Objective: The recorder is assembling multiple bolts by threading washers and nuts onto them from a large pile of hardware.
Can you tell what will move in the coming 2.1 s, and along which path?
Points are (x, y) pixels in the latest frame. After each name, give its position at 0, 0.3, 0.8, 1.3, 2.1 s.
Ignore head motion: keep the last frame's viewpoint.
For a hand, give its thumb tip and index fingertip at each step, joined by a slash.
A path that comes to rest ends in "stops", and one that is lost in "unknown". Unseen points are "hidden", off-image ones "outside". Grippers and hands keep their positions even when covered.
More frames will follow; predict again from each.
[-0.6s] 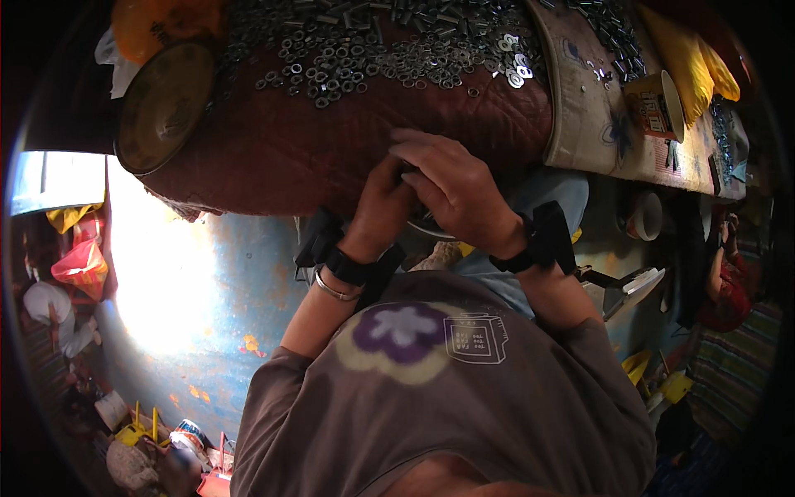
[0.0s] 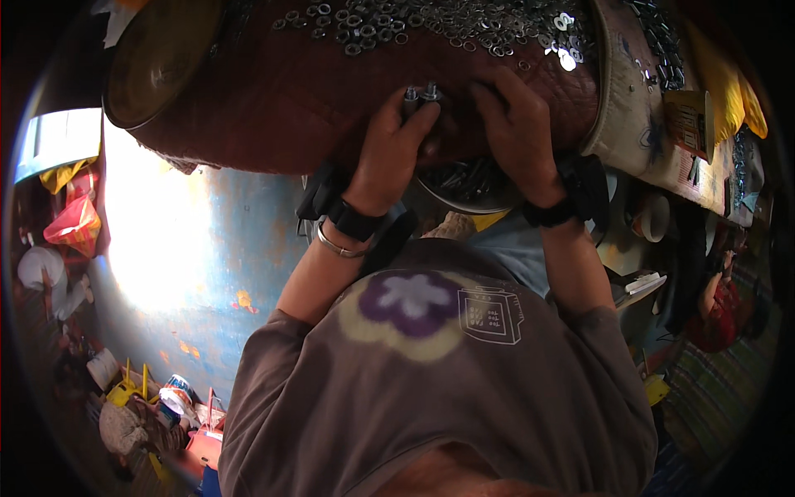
silver bolt with washer: (431, 96) (432, 105) (434, 116) (436, 124) (465, 126)
silver bolt with washer: (410, 99) (419, 104) (414, 104) (402, 108) (430, 126)
left hand: (434, 108)/(439, 102) (440, 116)/(447, 109) (424, 113)/(439, 104) (418, 118)/(428, 110) (453, 134)/(457, 117)
right hand: (478, 90)/(477, 74) (446, 101)/(445, 87) (448, 104)/(445, 90) (452, 110)/(449, 100) (478, 121)/(477, 111)

